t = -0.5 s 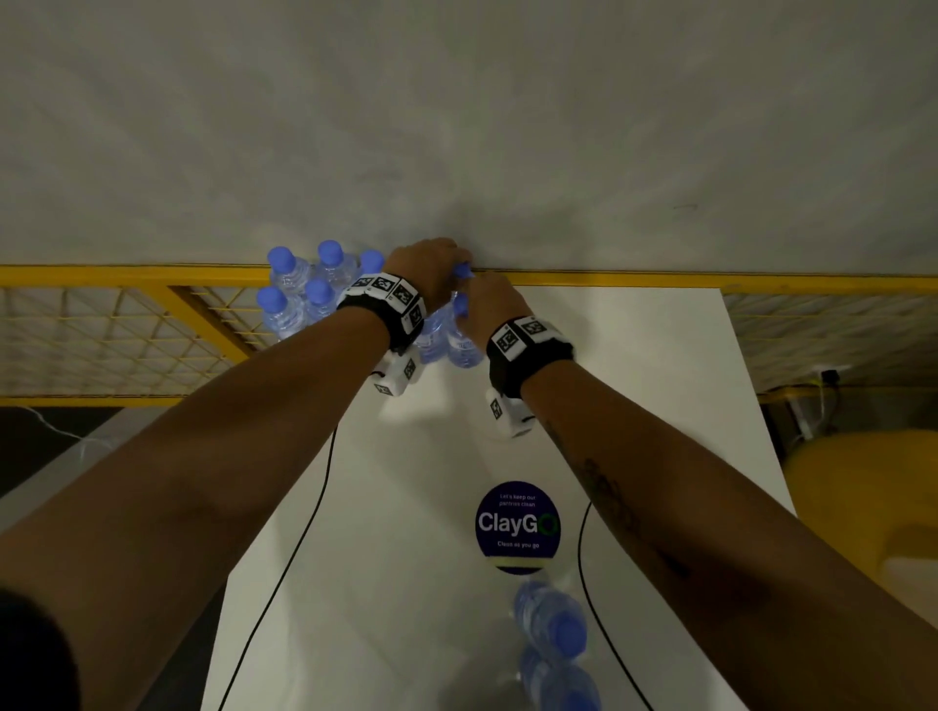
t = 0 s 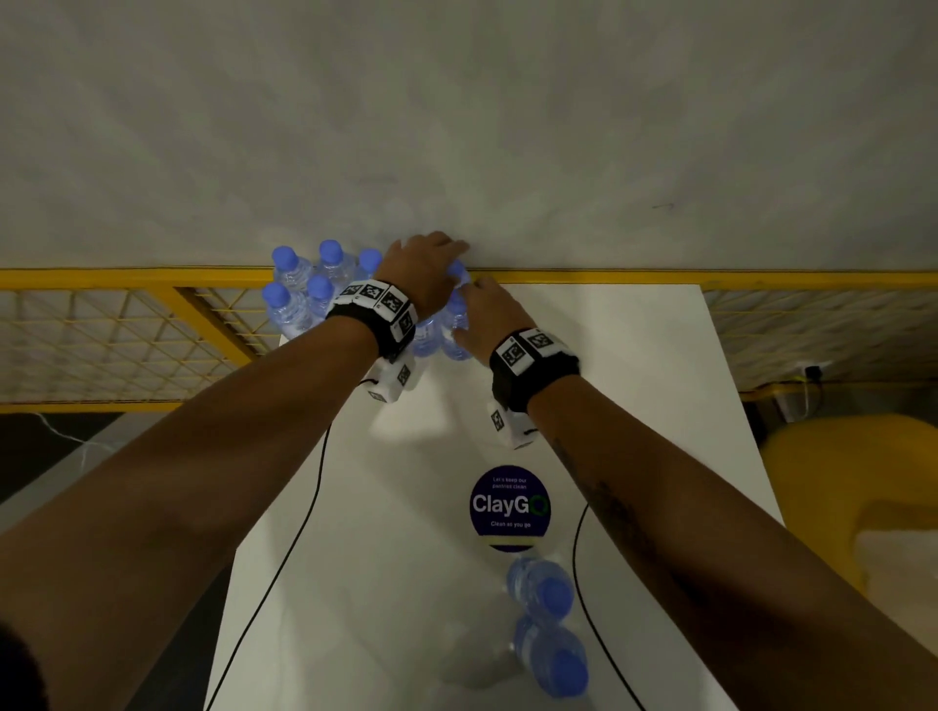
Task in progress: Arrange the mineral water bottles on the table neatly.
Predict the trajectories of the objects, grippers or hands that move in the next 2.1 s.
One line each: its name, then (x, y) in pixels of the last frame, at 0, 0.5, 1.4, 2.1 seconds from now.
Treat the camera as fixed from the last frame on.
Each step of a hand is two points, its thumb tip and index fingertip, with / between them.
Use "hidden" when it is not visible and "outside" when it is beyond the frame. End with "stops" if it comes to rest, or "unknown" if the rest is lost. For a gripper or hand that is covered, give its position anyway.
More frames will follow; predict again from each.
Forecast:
small water bottle with blue cap: (539, 586) (539, 586) (538, 415) (497, 299)
small water bottle with blue cap: (550, 654) (550, 654) (544, 659) (553, 613)
left hand: (451, 276)/(460, 245) (539, 508)/(551, 494) (538, 400)/(545, 385) (499, 276)/(499, 266)
right hand: (455, 332)/(459, 299) (537, 586)/(536, 559) (563, 689)/(561, 682) (565, 628)/(554, 587)

